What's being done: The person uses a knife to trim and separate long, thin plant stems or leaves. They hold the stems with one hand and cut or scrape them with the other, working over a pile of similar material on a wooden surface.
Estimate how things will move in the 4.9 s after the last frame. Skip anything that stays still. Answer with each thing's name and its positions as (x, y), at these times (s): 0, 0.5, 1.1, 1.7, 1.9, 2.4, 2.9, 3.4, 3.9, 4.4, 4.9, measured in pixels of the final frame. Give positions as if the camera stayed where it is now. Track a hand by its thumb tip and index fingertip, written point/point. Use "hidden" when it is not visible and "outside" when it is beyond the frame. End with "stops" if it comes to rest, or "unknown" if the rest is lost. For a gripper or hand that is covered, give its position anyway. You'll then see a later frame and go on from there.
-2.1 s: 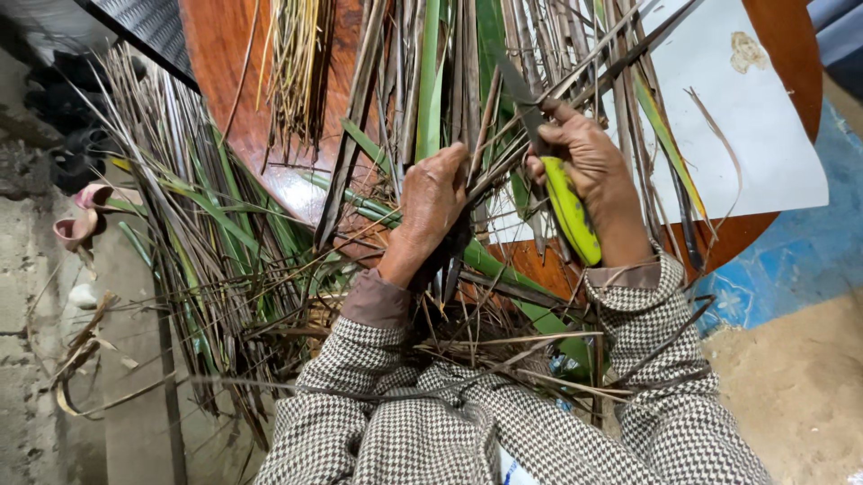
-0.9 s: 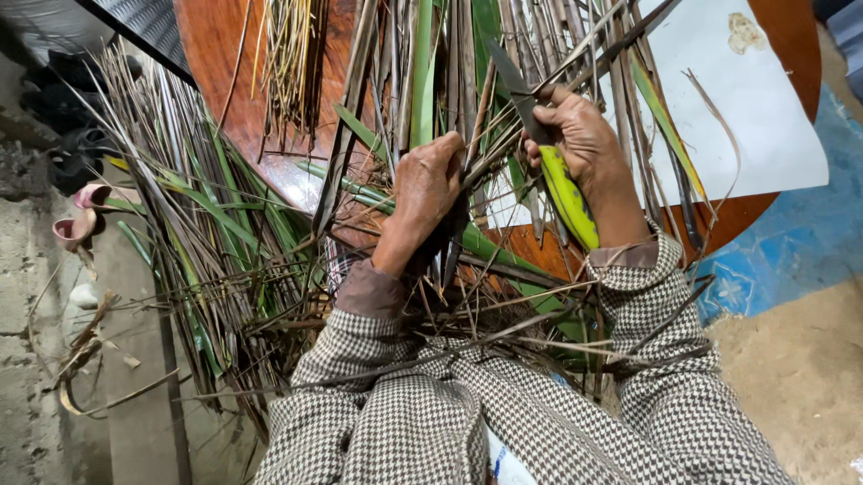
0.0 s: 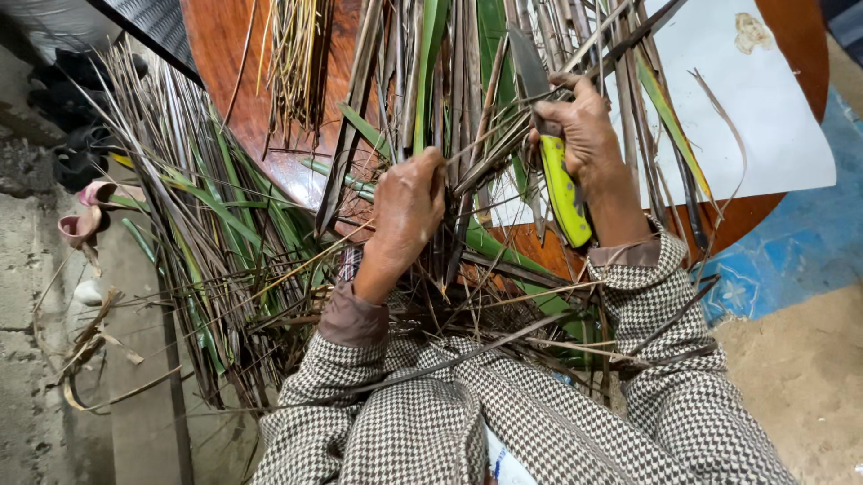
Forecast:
knife with yellow-green handle: (550, 137) (545, 149) (555, 143) (550, 149) (555, 147) (533, 172) (539, 170) (540, 170) (560, 153) (563, 148) (541, 169)
bunch of dry leaf strips: (573, 81) (575, 85) (578, 83) (575, 88) (577, 87) (566, 101) (564, 99) (565, 98) (569, 93) (569, 92) (563, 100)
thin tan leaf midrib: (446, 162) (446, 167) (442, 171) (449, 169) (442, 164) (464, 134) (467, 130) (473, 134) (454, 169) (445, 175) (469, 144)
left hand: (440, 165)/(436, 170) (436, 172)/(436, 178) (433, 178)/(432, 180) (441, 176)/(439, 183) (433, 173)/(433, 176) (455, 142)/(459, 142) (460, 136)/(462, 137) (467, 146)/(470, 148) (447, 173)/(449, 175) (440, 181)/(437, 180) (453, 161)/(461, 157)
right hand: (541, 102)/(552, 78) (524, 128)/(561, 88) (539, 120)/(569, 69) (536, 124)/(557, 75) (537, 121)/(563, 76) (508, 146)/(491, 120) (515, 131)/(503, 101) (513, 134)/(503, 110) (539, 115)/(528, 97) (544, 107)/(533, 89) (514, 134)/(502, 117)

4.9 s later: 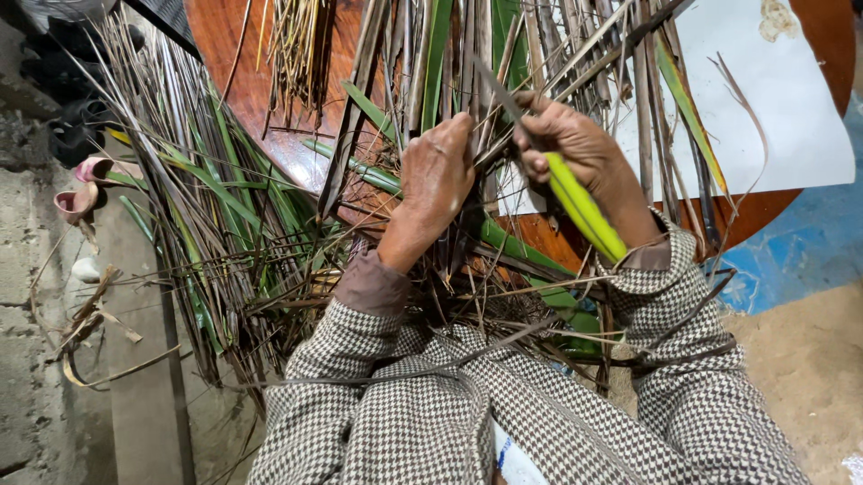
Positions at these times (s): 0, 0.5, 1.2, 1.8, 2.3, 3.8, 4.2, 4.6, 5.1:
knife with yellow-green handle: (550, 156) (576, 131) (563, 139) (564, 140) (568, 139) (555, 157) (546, 168) (553, 168) (559, 151)
thin tan leaf midrib: (476, 128) (452, 162) (473, 142) (468, 148) (467, 156) (456, 79) (432, 37) hidden hidden
left hand: (459, 145)/(467, 141) (442, 174)/(442, 170) (459, 158)/(462, 153) (456, 174)/(456, 157) (444, 182)/(452, 174) (442, 59)/(436, 58) (434, 43)/(452, 29) (356, 24)/outside (324, 49)/outside
right hand: (524, 119)/(511, 101) (559, 94)/(554, 77) (550, 98)/(552, 70) (552, 97)/(553, 61) (562, 94)/(557, 75) (526, 120)/(514, 117) (520, 133)/(513, 122) (527, 131)/(525, 123) (548, 120)/(537, 104)

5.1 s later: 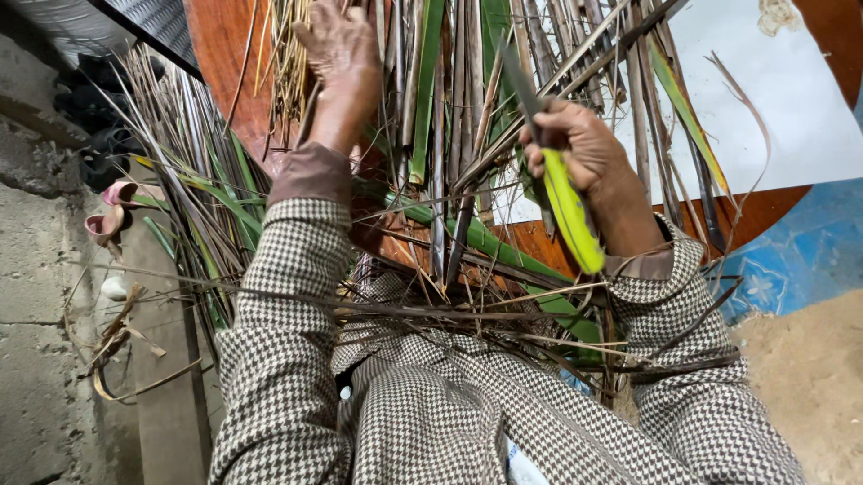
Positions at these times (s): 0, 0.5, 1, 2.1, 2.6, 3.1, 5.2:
knife with yellow-green handle: (550, 152) (573, 129) (584, 126) (576, 130) (574, 132) (575, 131) (550, 155)
bunch of dry leaf strips: (573, 86) (594, 87) (603, 90) (600, 84) (600, 84) (603, 79) (576, 78)
left hand: (321, 68)/(348, 14) (531, 149)/(549, 128) (483, 94)/(471, 75) (501, 74)/(506, 67) (504, 89)/(547, 65) (539, 101)/(537, 92) outside
right hand: (537, 123)/(526, 108) (574, 94)/(571, 83) (595, 97)/(595, 83) (586, 96)/(584, 80) (583, 98)/(581, 83) (584, 98)/(581, 85) (537, 125)/(529, 92)

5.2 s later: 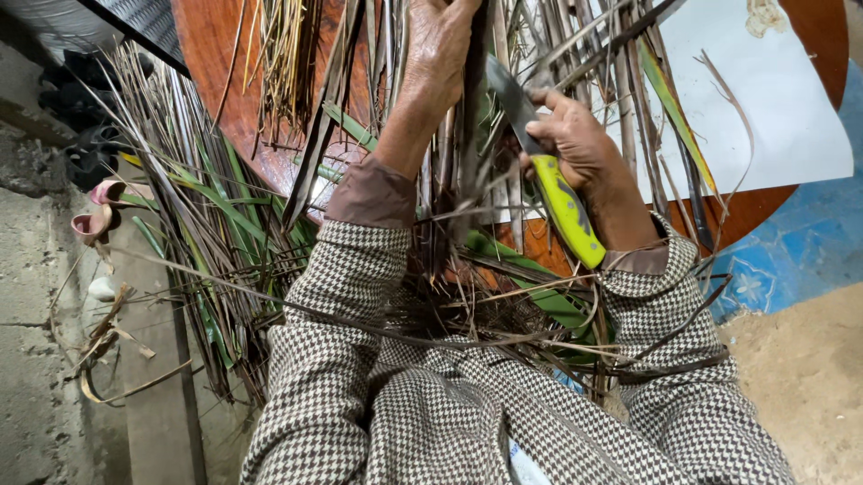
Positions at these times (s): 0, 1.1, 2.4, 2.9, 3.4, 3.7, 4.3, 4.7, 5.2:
knife with yellow-green handle: (543, 158) (554, 148) (535, 183) (529, 191) (528, 191) (529, 191) (529, 192) (533, 193) (528, 199)
bunch of dry leaf strips: (569, 81) (572, 83) (554, 98) (551, 100) stops
long dry brown palm leaf: (475, 67) (489, 81) (471, 77) (465, 75) (466, 75) stops
left hand: outside (467, 105)/(473, 104) (430, 85)/(434, 75) (428, 94)/(432, 72) (435, 100)/(433, 77) (440, 103)/(434, 77) (426, 92)/(435, 81) (425, 95)/(437, 93) (429, 105)/(436, 105)
right hand: (530, 128)/(522, 94) (535, 97)/(517, 74) (511, 143)/(501, 81) (502, 152)/(497, 91) (501, 153)/(489, 97) (501, 152)/(490, 98) (502, 154)/(489, 101) (503, 154)/(495, 103) (501, 160)/(497, 104)

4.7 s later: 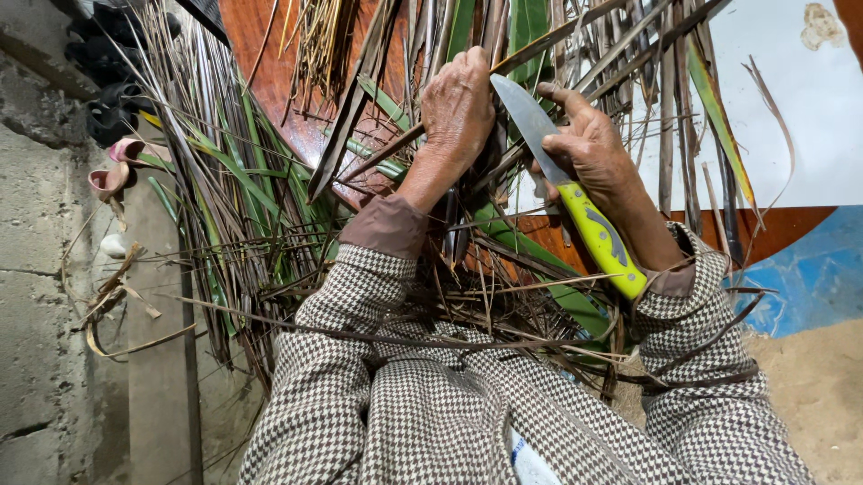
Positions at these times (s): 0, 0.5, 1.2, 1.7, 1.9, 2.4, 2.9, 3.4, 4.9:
knife with yellow-green handle: (569, 186) (564, 192) (575, 175) (583, 166) (589, 162) (593, 154) (580, 166) (594, 159) (580, 179)
long dry brown palm leaf: (510, 63) (512, 66) (513, 81) (498, 105) (469, 128) (437, 130) (429, 144) (343, 202) (339, 156)
left hand: (467, 77)/(479, 75) (468, 87)/(476, 87) (473, 90)/(480, 81) (486, 116)/(473, 110) (465, 128)/(447, 131) (439, 128)/(419, 134) (503, 99)/(502, 90) (451, 136)/(437, 143) (484, 50)/(493, 51)
right hand: (544, 143)/(541, 90) (541, 149)/(543, 91) (554, 130)/(548, 92) (562, 122)/(562, 86) (570, 117)/(567, 91) (582, 106)/(583, 83) (564, 118)/(566, 88) (578, 110)/(577, 81) (559, 134)/(552, 90)

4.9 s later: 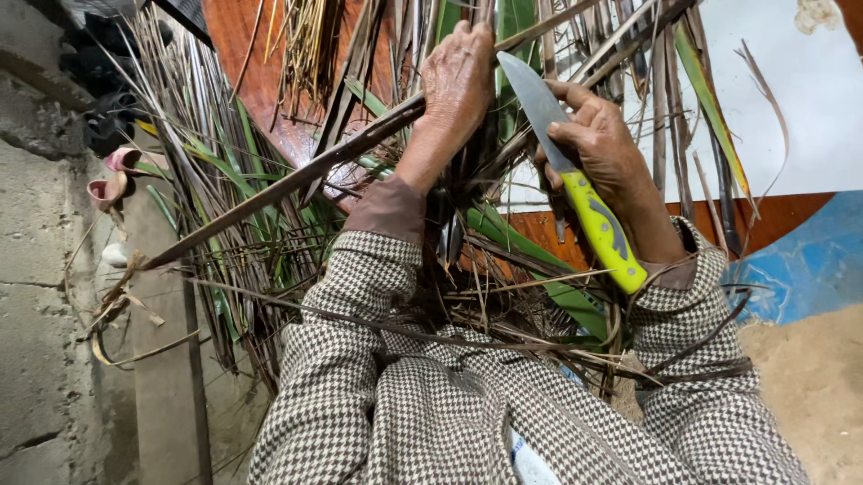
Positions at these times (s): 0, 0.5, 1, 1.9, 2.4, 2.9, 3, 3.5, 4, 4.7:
knife with yellow-green handle: (573, 174) (571, 173) (570, 176) (557, 182) (540, 188) (537, 166) (542, 162) (552, 165) (574, 157) (554, 171)
bunch of dry leaf strips: (583, 88) (583, 87) (583, 87) (582, 89) (580, 92) (563, 83) stops
long dry brown palm leaf: (330, 159) (359, 163) (371, 168) (349, 191) (353, 198) (364, 218) (361, 215) (343, 222) (303, 263) (325, 260)
left hand: (472, 45)/(481, 46) (480, 61)/(484, 52) (481, 78)/(485, 54) (468, 88)/(477, 79) (471, 86)/(476, 78) (486, 86)/(487, 67) (489, 93)/(489, 66) (473, 102)/(474, 94) (429, 143)/(427, 147) (478, 112)/(482, 106)
right hand: (549, 128)/(542, 84) (546, 129)/(537, 88) (546, 131)/(538, 92) (534, 144)/(526, 106) (526, 141)/(519, 109) (524, 126)/(514, 90) (524, 122)/(516, 90) (531, 122)/(524, 82) (547, 117)/(534, 81) (530, 124)/(527, 84)

